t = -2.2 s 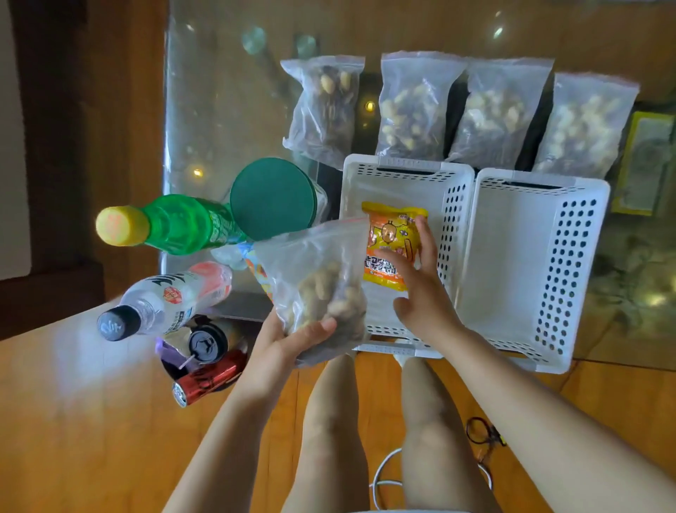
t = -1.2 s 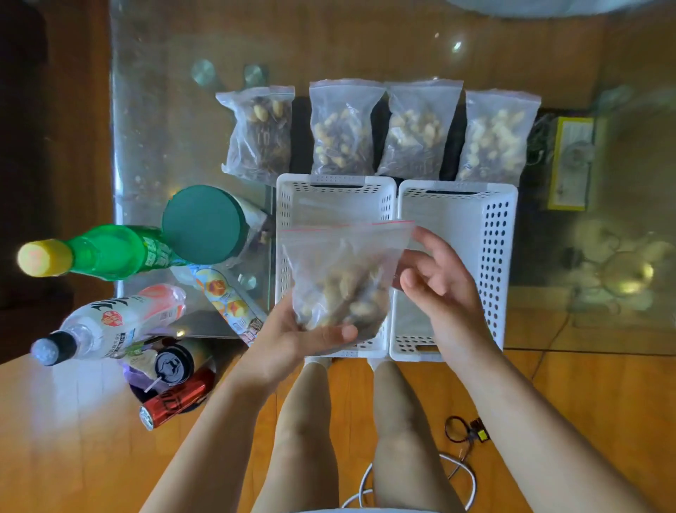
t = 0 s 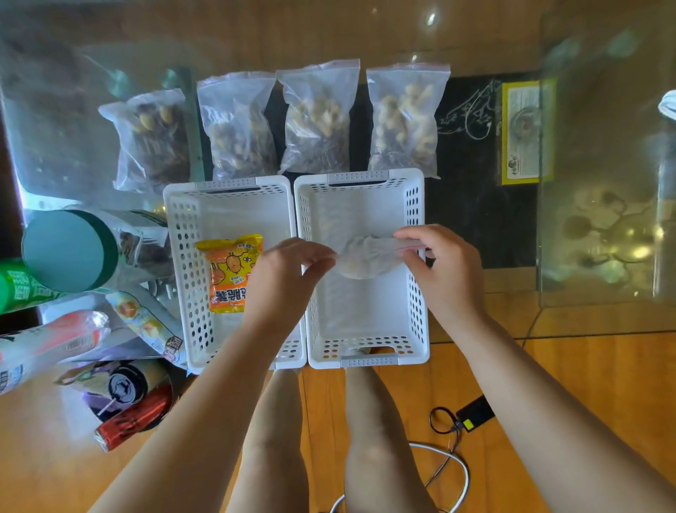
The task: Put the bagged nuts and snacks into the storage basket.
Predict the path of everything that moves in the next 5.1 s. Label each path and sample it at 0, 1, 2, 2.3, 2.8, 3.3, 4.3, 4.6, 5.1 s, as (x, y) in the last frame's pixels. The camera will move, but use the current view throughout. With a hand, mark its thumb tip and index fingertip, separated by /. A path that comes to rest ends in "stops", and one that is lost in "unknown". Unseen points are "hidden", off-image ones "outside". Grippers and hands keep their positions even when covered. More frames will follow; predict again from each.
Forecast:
clear zip bag of nuts: (370, 256) (323, 194) (334, 191) stops
clear zip bag of nuts: (406, 120) (406, 120) (408, 112) (410, 122) (401, 133) (441, 114) (454, 127) (478, 147) (388, 294)
clear zip bag of nuts: (317, 118) (317, 118) (316, 107) (333, 130) (352, 125) (338, 110) (326, 97) (341, 69) (367, 247)
left hand: (329, 259)/(333, 248) (287, 159)/(289, 159) (334, 92)/(317, 37) (335, 123)/(324, 100) (341, 111)/(337, 110) (334, 97)/(320, 90) (302, 75)/(278, 104) (302, 37)/(297, 55) (353, 226)/(364, 220)
right hand: (403, 249)/(397, 230) (347, 202)/(326, 169) (430, 56)/(420, 40) (433, 99)/(425, 96) (409, 139)/(434, 158) (447, 102)/(470, 123) (487, 122)/(479, 138) (550, 145)/(531, 125) (427, 311)/(403, 292)

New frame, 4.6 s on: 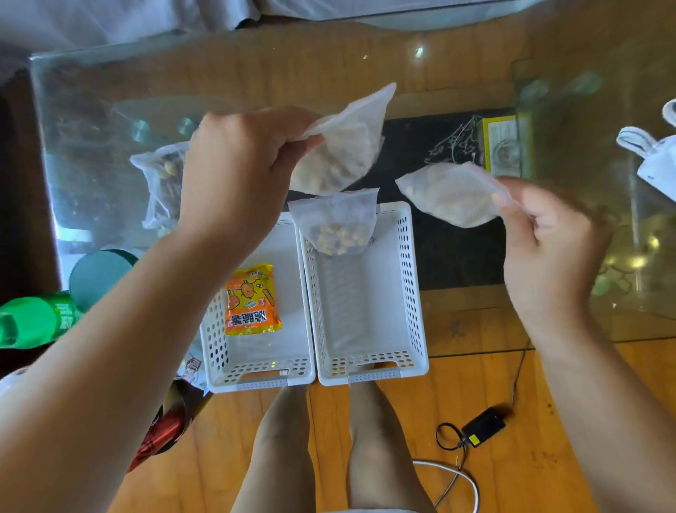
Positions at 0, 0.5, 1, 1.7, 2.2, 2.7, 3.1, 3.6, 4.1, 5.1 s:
clear zip bag of nuts: (452, 194) (386, 316) (335, 311) (342, 301) stops
clear zip bag of nuts: (340, 148) (366, 275) (347, 272) (337, 263) stops
clear zip bag of nuts: (245, 163) (245, 163) (245, 163) (245, 163) (244, 178) (245, 180) (234, 139) (274, 162) (285, 173) (310, 137)
clear zip bag of nuts: (162, 186) (162, 186) (162, 186) (162, 186) (177, 191) (177, 192) (160, 151) (202, 174) (213, 182) (200, 150)
left hand: (311, 127)/(306, 135) (354, 257)/(363, 252) (325, 262)/(335, 254) (304, 239)/(312, 238) (167, 137)/(179, 118) (150, 137)/(164, 145) (111, 119)/(135, 126) (185, 145)/(192, 152) (187, 157)/(186, 170) (154, 128)/(171, 136)
right hand: (507, 192)/(493, 175) (420, 329)/(398, 313) (349, 299)/(339, 289) (326, 272)/(319, 270) (236, 137)/(223, 117) (227, 139)/(230, 145) (224, 114)/(219, 113) (265, 133)/(284, 148) (287, 153)/(296, 168) (324, 119)/(327, 126)

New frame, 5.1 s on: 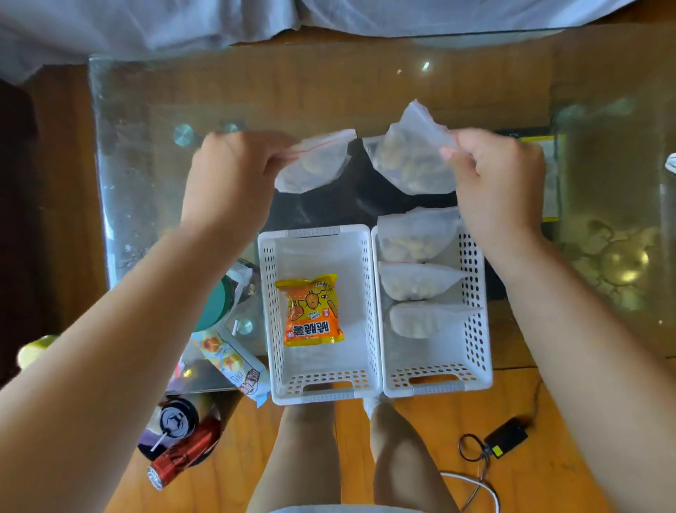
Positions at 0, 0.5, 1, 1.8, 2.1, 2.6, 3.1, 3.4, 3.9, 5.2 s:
clear zip bag of nuts: (413, 154) (614, 317) (570, 349) (547, 321) (539, 316) (486, 305) (490, 303) (502, 301) stops
clear zip bag of nuts: (314, 164) (518, 408) (451, 396) (440, 363) (437, 353) (427, 348) stops
long light-blue snack packet: (232, 362) (232, 362) (232, 362) (232, 362) (232, 362) (232, 362) (232, 362) (232, 362) (200, 366) (328, 349)
clear bottle with black cap: (127, 390) (127, 390) (127, 390) (127, 390) (127, 390) (127, 390) (127, 390) (127, 390) (127, 390) (159, 384)
left hand: (288, 143)/(289, 150) (489, 384)/(514, 347) (436, 388)/(449, 380) (471, 353)/(486, 345) (445, 351)/(462, 302) (426, 338)/(447, 295) (438, 347)/(437, 292) (347, 395)/(317, 344) (71, 436)/outside (131, 410)/(130, 381)
right hand: (452, 141)/(443, 146) outside/(649, 303) (618, 357)/(596, 339) (593, 324)/(568, 319) (581, 320)/(563, 305) (518, 310)/(501, 313) (520, 308)/(521, 290) (471, 333)/(476, 302) (219, 401)/(219, 367) (325, 375)/(333, 329)

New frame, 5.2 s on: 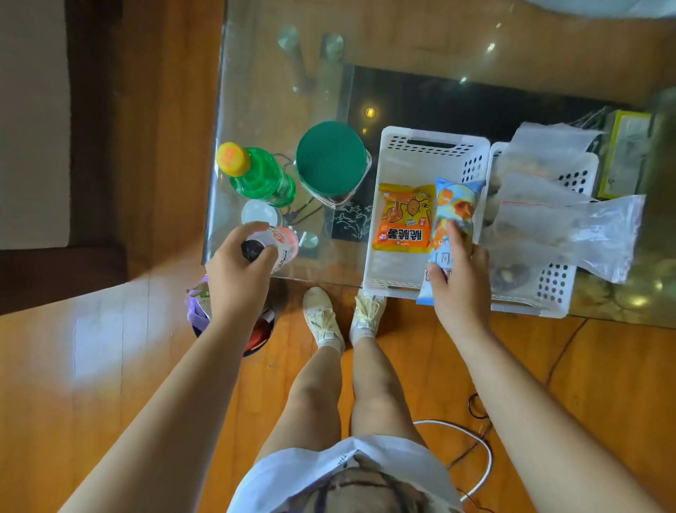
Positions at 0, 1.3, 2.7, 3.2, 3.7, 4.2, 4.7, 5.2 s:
long light-blue snack packet: (451, 231) (441, 209) (414, 222) stops
clear jar with green lid: (332, 162) (332, 162) (332, 162) (332, 162) (332, 162) (332, 162) (335, 237) (341, 226)
green bottle with yellow cap: (258, 176) (258, 176) (258, 176) (282, 157) (352, 156) (367, 163) stops
clear bottle with black cap: (271, 244) (277, 244) (227, 230) (246, 200) (299, 160) (318, 162) stops
left hand: (268, 245)/(269, 221) (275, 243)/(271, 219) (221, 222)/(217, 202) (231, 190)/(233, 177) (297, 143)/(292, 135) (314, 148)/(310, 137) (347, 224)/(323, 186) (341, 228)/(330, 208)
right hand: (434, 261)/(453, 218) (411, 242)/(440, 200) (274, 236)/(302, 164) (249, 155)/(263, 133) (328, 151)/(341, 129) (349, 163)/(356, 138) stops

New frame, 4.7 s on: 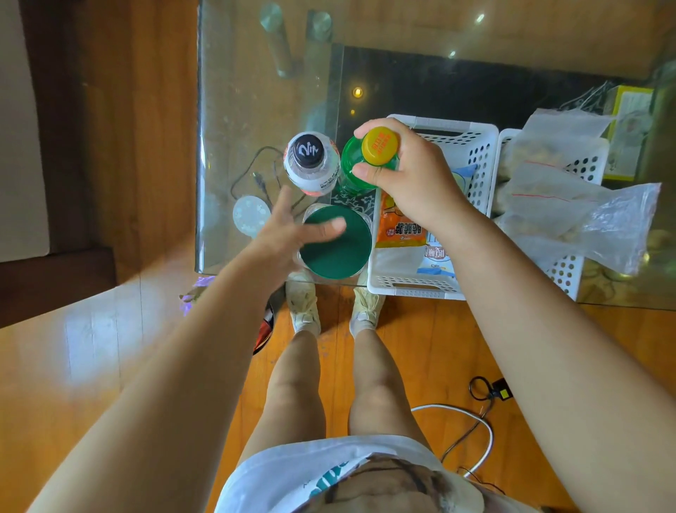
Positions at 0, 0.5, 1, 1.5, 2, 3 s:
clear jar with green lid: (336, 241) (341, 228) (339, 231) (338, 228) stops
left hand: (349, 229)/(320, 185) (342, 231)/(329, 208) (339, 231)/(327, 210) (337, 228)/(326, 205) (326, 151)/(305, 123) (333, 226)/(322, 208)
right hand: (351, 165)/(355, 136) (348, 165)/(352, 136) (352, 176)/(348, 144) (355, 174)/(350, 141) (356, 171)/(354, 138) (351, 243)/(367, 203)

